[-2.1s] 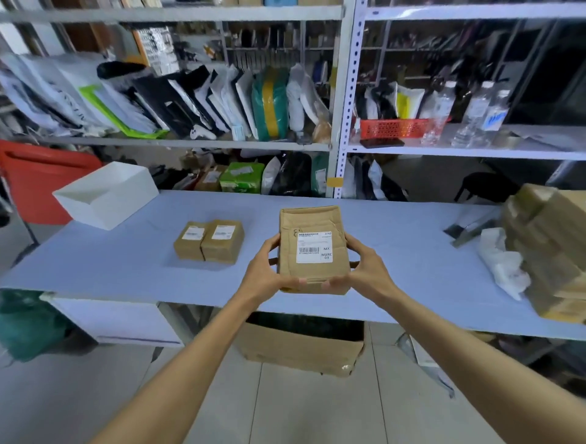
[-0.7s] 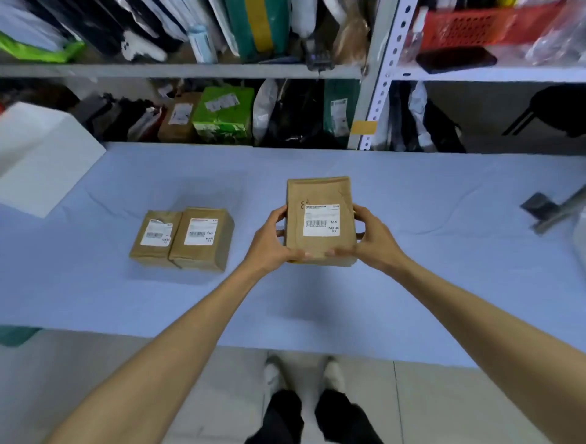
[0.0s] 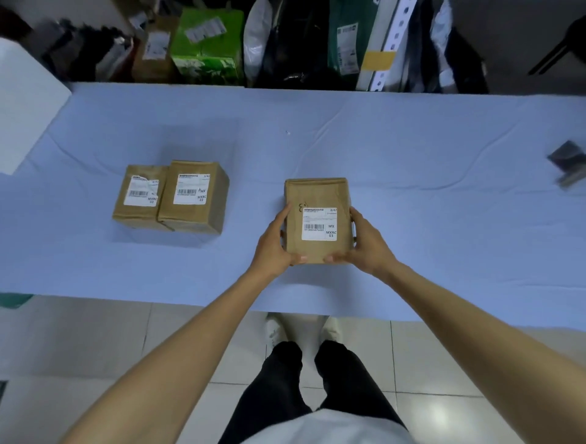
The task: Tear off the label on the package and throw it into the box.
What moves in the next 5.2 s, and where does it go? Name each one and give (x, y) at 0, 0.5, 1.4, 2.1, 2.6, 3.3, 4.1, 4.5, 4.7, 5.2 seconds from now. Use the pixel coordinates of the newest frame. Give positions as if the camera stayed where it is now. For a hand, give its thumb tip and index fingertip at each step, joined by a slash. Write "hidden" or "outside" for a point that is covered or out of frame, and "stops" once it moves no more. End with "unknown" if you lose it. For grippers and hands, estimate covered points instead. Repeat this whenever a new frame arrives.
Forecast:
left hand: (307, 260)/(289, 202) (311, 256)/(295, 202) (309, 238)/(303, 201) (307, 239)/(308, 202) (306, 236)/(293, 196) (308, 202)/(309, 199) (310, 223)/(306, 196) (302, 230)/(300, 207) (304, 219)/(302, 205) (308, 208)/(305, 204)
right hand: (326, 260)/(338, 209) (332, 256)/(344, 206) (333, 256)/(349, 198) (333, 256)/(349, 198) (325, 248)/(349, 191) (326, 247)/(351, 192) (325, 249)/(352, 187) (326, 258)/(347, 192) stops

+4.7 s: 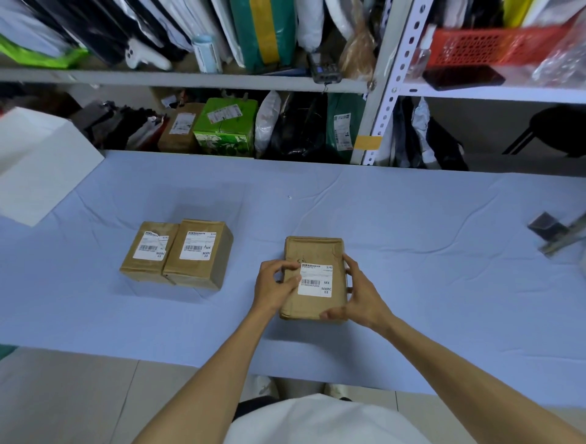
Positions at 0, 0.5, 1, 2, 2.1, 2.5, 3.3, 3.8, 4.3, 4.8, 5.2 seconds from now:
left hand: (301, 278)/(300, 264) (305, 267)/(303, 263) (306, 270)/(304, 259) (304, 271)/(302, 271) (305, 271)/(302, 270) (305, 268)/(302, 269) (307, 270)/(304, 269) (309, 271)/(305, 268) (310, 274)/(304, 269) (308, 270)/(303, 269) (305, 267)/(302, 267)

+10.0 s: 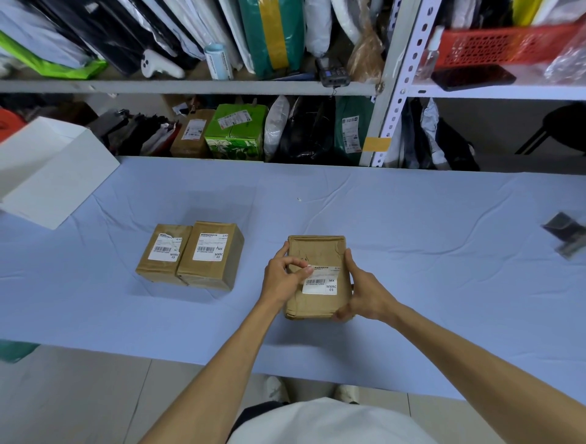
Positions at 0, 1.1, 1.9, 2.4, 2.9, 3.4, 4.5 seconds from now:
white shipping label: (321, 281) (322, 279) (321, 279) (322, 274) (267, 220) (282, 226) (288, 229)
left hand: (314, 268)/(311, 267) (313, 267)/(311, 265) (311, 266)/(307, 266) (310, 260)/(306, 263) (308, 278)/(277, 233) (309, 290)/(283, 242) (309, 291)/(285, 244)
right hand: (334, 317)/(350, 246) (333, 315)/(352, 244) (333, 317)/(351, 246) (338, 317)/(355, 248) (336, 316)/(357, 244) (323, 291)/(351, 241) (319, 284)/(353, 235)

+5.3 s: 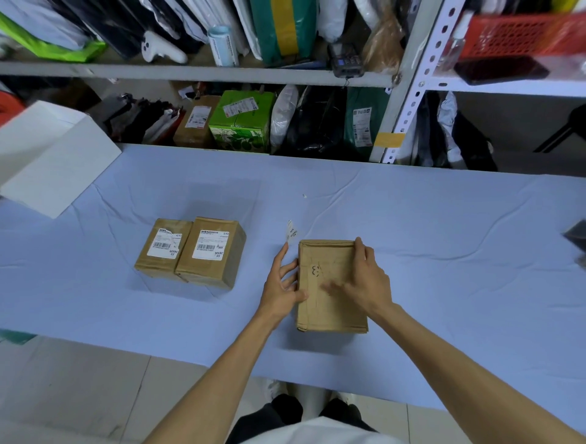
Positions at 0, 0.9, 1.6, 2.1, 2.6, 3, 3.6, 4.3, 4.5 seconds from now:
white shipping label: (291, 232) (309, 235) (319, 226) (324, 232) (330, 234) (321, 230) (327, 230) (310, 230) (310, 226)
left hand: (312, 296)/(289, 247) (305, 276)/(302, 244) (303, 222)/(300, 223) (316, 227)/(312, 217) (328, 229)/(328, 221) (323, 224)/(316, 217) (324, 228)/(326, 221) (309, 222)/(314, 221) (309, 215)/(311, 218)
right hand: (322, 282)/(359, 238) (354, 270)/(357, 238) (341, 232)/(335, 218) (331, 244)/(332, 232) (343, 229)/(342, 214) (330, 230)/(326, 222) (327, 232)/(327, 229) (312, 232)/(310, 225) (309, 227)/(306, 225)

